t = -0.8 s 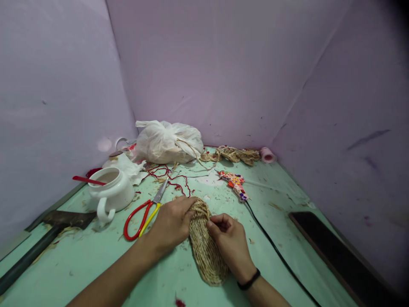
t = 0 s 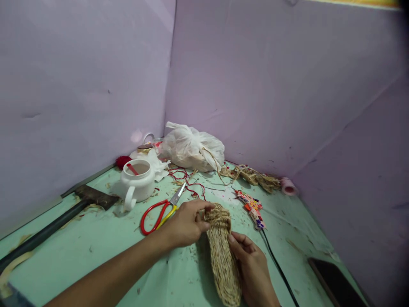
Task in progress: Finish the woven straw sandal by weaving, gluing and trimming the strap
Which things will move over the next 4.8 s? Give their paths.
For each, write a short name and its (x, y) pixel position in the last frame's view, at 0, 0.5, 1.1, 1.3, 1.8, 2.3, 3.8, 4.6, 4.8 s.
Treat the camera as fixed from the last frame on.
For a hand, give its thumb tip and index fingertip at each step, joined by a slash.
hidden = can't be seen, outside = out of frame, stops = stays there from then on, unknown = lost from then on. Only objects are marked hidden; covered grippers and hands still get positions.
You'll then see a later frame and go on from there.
woven straw sandal: (222, 254) (221, 253) (224, 249) (227, 245) (215, 247) (210, 248) (212, 252) (214, 246) (215, 244)
left hand: (208, 227)/(216, 211) (206, 225)/(216, 210) (219, 227)/(212, 219) (222, 229)/(205, 220) (227, 235)/(211, 233) (222, 234)/(206, 233) (225, 237)/(207, 234) (222, 242)/(213, 241) (220, 241)/(214, 241)
right hand: (227, 236)/(229, 236) (227, 237)/(228, 237) (235, 234)/(235, 235) (237, 232)/(239, 234) (226, 245)/(219, 232) (238, 238)/(241, 226) (228, 241)/(225, 243) (237, 235)/(236, 233) (235, 235)/(234, 234)

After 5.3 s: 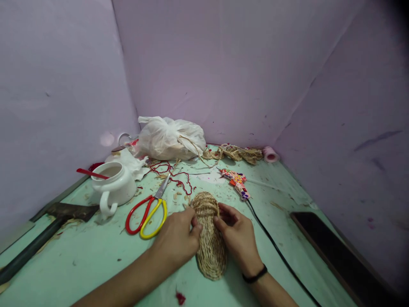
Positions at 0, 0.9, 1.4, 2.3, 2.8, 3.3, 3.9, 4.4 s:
woven straw sandal: (208, 235) (206, 237) (204, 233) (199, 237) (199, 237) (199, 236) (201, 237) (201, 231)
left hand: (197, 225)/(196, 230) (184, 219)/(191, 203) (201, 216)/(198, 195) (198, 216)/(194, 198) (197, 215)/(195, 198) (197, 214)/(194, 197) (202, 217)/(195, 193) (202, 212)/(197, 194)
right hand: (214, 216)/(217, 204) (211, 215)/(215, 214) (211, 214)/(216, 212) (211, 215)/(216, 212) (209, 225)/(208, 209) (212, 214)/(215, 214) (211, 220)/(217, 226) (210, 215)/(207, 225)

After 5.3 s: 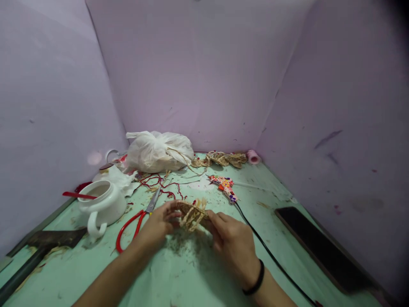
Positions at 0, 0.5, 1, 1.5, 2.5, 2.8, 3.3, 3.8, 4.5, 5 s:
woven straw sandal: (199, 217) (195, 236) (207, 241) (200, 239) (208, 231) (206, 222) (190, 240) (187, 243) (189, 246) (190, 246)
left hand: (185, 226)/(185, 207) (191, 229)/(189, 235) (176, 207)/(177, 207) (184, 224)/(183, 216) (171, 209)/(177, 211) (163, 205)/(170, 211) (174, 219)/(179, 210) (174, 221)/(180, 216) (175, 222)/(182, 218) (179, 224)/(183, 219)
right hand: (213, 224)/(203, 218) (211, 238)/(199, 231) (208, 235)/(212, 248) (197, 229)/(196, 232) (202, 223)/(201, 228) (205, 223)/(199, 227) (191, 232)/(189, 236) (188, 237)/(188, 246) (188, 239)/(187, 248) (192, 236)/(187, 243)

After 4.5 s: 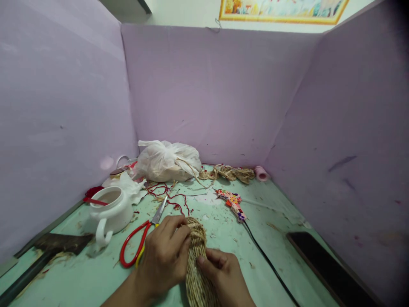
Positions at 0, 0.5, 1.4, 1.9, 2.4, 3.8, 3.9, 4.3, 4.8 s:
woven straw sandal: (197, 266) (199, 266) (213, 255) (216, 250) (222, 254) (220, 250) (220, 250) (225, 255) (230, 264)
left hand: (185, 238)/(193, 234) (188, 240)/(193, 235) (181, 222)/(181, 225) (208, 248)/(218, 246) (209, 244)/(215, 248) (209, 244)/(215, 249) (209, 245)/(217, 247) (209, 246)/(217, 249) (209, 247)/(216, 251)
right hand: (197, 258)/(194, 268) (201, 255)/(195, 263) (225, 255)/(223, 267) (226, 273)/(215, 265) (226, 263)/(224, 259) (220, 248)/(219, 252) (221, 248)/(221, 254) (225, 245)/(218, 249) (215, 243)/(215, 245)

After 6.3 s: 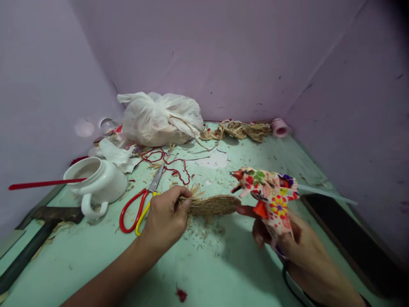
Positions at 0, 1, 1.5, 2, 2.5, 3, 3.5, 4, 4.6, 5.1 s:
floral patterned hot glue gun: (270, 198) (231, 219) (231, 219) (231, 218) (234, 220) (232, 217) (235, 218) stops
left hand: (186, 201)/(188, 202) (188, 202)/(193, 201) (188, 203)/(193, 203) (189, 202)/(193, 204) (189, 203)/(195, 205) (188, 203)/(192, 186) stops
right hand: (284, 230)/(252, 212) (226, 236)/(218, 219) (225, 237)/(219, 232) (226, 235)/(221, 227) (230, 236)/(227, 245) (227, 236)/(223, 240) (229, 235)/(226, 239) (231, 234)/(224, 228) (228, 236)/(223, 234) (229, 237)/(223, 234)

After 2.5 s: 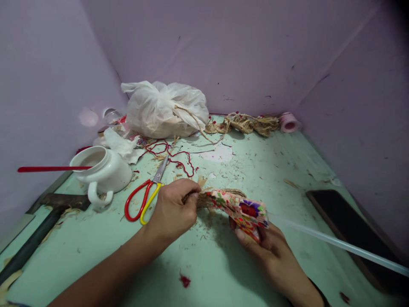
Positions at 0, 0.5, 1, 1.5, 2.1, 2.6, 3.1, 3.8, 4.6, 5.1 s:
floral patterned hot glue gun: (240, 211) (238, 209) (241, 210) (242, 210) (241, 209) (242, 210) (242, 206) (244, 208) (245, 210) (268, 186)
left hand: (194, 194)/(200, 196) (193, 194)/(197, 177) (193, 194)/(198, 179) (193, 195)/(198, 178) (193, 196)/(198, 179) (192, 196)/(198, 179) (192, 197)/(198, 180) stops
right hand: (236, 227)/(231, 235) (232, 227)/(227, 231) (235, 226)/(230, 230) (236, 226)/(228, 219) (233, 227)/(227, 225) (234, 228)/(227, 225) (236, 224)/(235, 234) (238, 224)/(228, 210) (239, 229)/(229, 213) (260, 200)/(269, 213)

